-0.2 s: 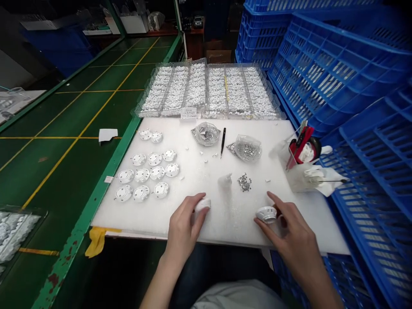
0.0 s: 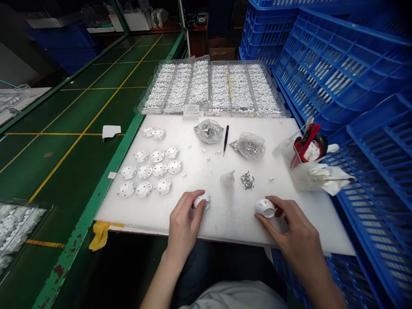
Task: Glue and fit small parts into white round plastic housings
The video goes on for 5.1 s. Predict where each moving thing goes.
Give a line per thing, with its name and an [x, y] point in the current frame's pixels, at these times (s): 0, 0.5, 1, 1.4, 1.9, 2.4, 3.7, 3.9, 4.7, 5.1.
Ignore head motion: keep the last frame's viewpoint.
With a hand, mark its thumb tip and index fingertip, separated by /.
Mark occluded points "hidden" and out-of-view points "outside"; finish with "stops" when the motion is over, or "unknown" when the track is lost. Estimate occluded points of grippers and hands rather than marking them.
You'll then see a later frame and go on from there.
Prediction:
white round plastic housing: [202, 202] [208, 200] [207, 198] [207, 198] [211, 198] [210, 197] [211, 197] [211, 197] [210, 200] [213, 206]
white round plastic housing: [265, 208] [263, 202] [263, 202] [263, 202] [263, 202] [263, 201] stops
left hand: [202, 200]/[205, 194] [209, 204]/[209, 183] [212, 202]/[205, 181] [211, 202]/[207, 183] [212, 207]/[209, 183] [213, 204]/[209, 184] [217, 205]/[208, 184] [212, 205]/[211, 186] [212, 203]/[213, 195] [207, 204]/[213, 201]
right hand: [259, 213]/[264, 200] [274, 214]/[275, 202] [278, 217]/[270, 210] [280, 217]/[271, 211] [280, 217]/[273, 212] [257, 204]/[265, 190] [253, 177]/[250, 174] [259, 176]/[255, 176] [262, 180]/[257, 180] [246, 188]/[243, 188]

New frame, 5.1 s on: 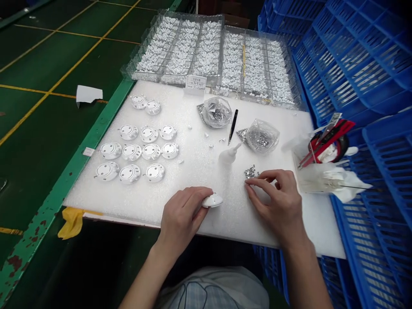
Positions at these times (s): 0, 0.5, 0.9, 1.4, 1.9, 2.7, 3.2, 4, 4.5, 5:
white round plastic housing: [212, 201] [214, 203] [215, 205] [215, 205] [216, 204] [215, 205] [215, 206] [218, 207] [222, 211] [231, 224]
tiny silver metal part: hidden [247, 180] [249, 185] [239, 197] [234, 199] [226, 206] [220, 208] [222, 208] hidden hidden
left hand: [206, 198]/[213, 195] [211, 201]/[216, 199] [214, 204]/[216, 200] [214, 204]/[216, 199] [214, 203]/[217, 199] [214, 204]/[217, 200] [211, 205]/[218, 202] [213, 212]/[221, 202] [215, 215]/[226, 209] [237, 242]/[242, 215]
right hand: [250, 183]/[247, 183] [251, 183]/[248, 182] [253, 187]/[251, 181] [242, 195]/[239, 196] [239, 200]/[235, 202] [227, 208]/[226, 210] [221, 209]/[220, 209] [227, 208]/[222, 209] [228, 209]/[228, 214] [234, 213]/[241, 217]

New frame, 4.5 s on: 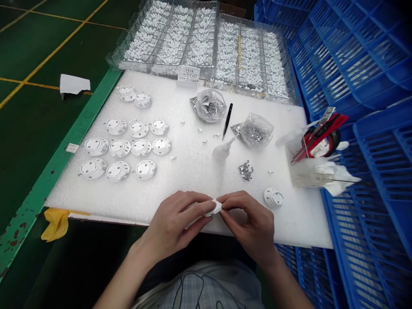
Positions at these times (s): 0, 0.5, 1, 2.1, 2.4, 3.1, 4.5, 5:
white round plastic housing: [214, 208] [223, 221] [217, 217] [203, 195] [205, 195] stops
translucent glue bottle: [222, 152] [222, 152] [222, 152] [287, 174] [281, 187] [274, 195] [227, 163] [227, 163]
left hand: [208, 213]/[218, 207] [230, 239]/[234, 212] [221, 232]/[216, 204] [205, 190]/[207, 192] [207, 192]/[207, 193] [208, 192]/[207, 194] [206, 191]/[206, 190] [209, 191]/[208, 189]
right hand: [221, 206]/[221, 211] [227, 210]/[234, 214] [225, 196]/[236, 203] [283, 159]/[283, 192] [268, 172]/[279, 203] [254, 181]/[273, 207] [348, 181]/[361, 180] [354, 173]/[348, 181]

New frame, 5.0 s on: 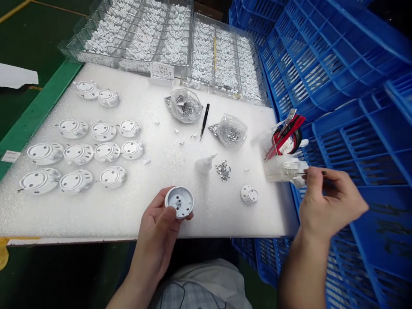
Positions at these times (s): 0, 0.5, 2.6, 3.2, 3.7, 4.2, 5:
white round plastic housing: [180, 203] [180, 206] [185, 206] [192, 206] [197, 210] [189, 205] [190, 206]
translucent glue bottle: [204, 165] [204, 165] [204, 165] [204, 165] [204, 165] [222, 167] [253, 188]
thin metal rod: [305, 173] [234, 194] [302, 176] stops
left hand: [180, 200]/[183, 195] [185, 206]/[185, 198] [189, 207]/[188, 196] [187, 205]/[191, 201] [196, 212]/[197, 206] [187, 204]/[194, 202] [188, 203]/[195, 202]
right hand: [312, 169]/[308, 176] [245, 194]/[235, 182] [260, 196]/[257, 195] [200, 205]/[199, 204] [199, 207]/[202, 207] [216, 168]/[218, 167] [249, 178]/[257, 201]

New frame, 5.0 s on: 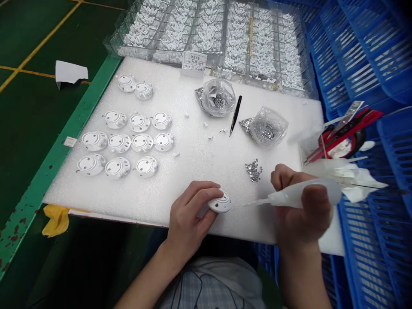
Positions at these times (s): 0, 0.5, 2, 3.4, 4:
white round plastic housing: [220, 202] [219, 202] [219, 203] [210, 206] [222, 217]
translucent glue bottle: [304, 194] [295, 196] [316, 171] [209, 161] [209, 161]
tiny pin-shaped part: hidden hidden hidden [218, 132] [228, 199]
left hand: [217, 199]/[226, 199] [217, 199]/[225, 199] [216, 200]/[224, 200] [213, 202]/[212, 201] [222, 213]/[234, 210]
right hand: [304, 182]/[301, 208] [285, 179]/[301, 209] [352, 161]/[298, 185] [221, 130]/[219, 137] [233, 199]/[227, 203]

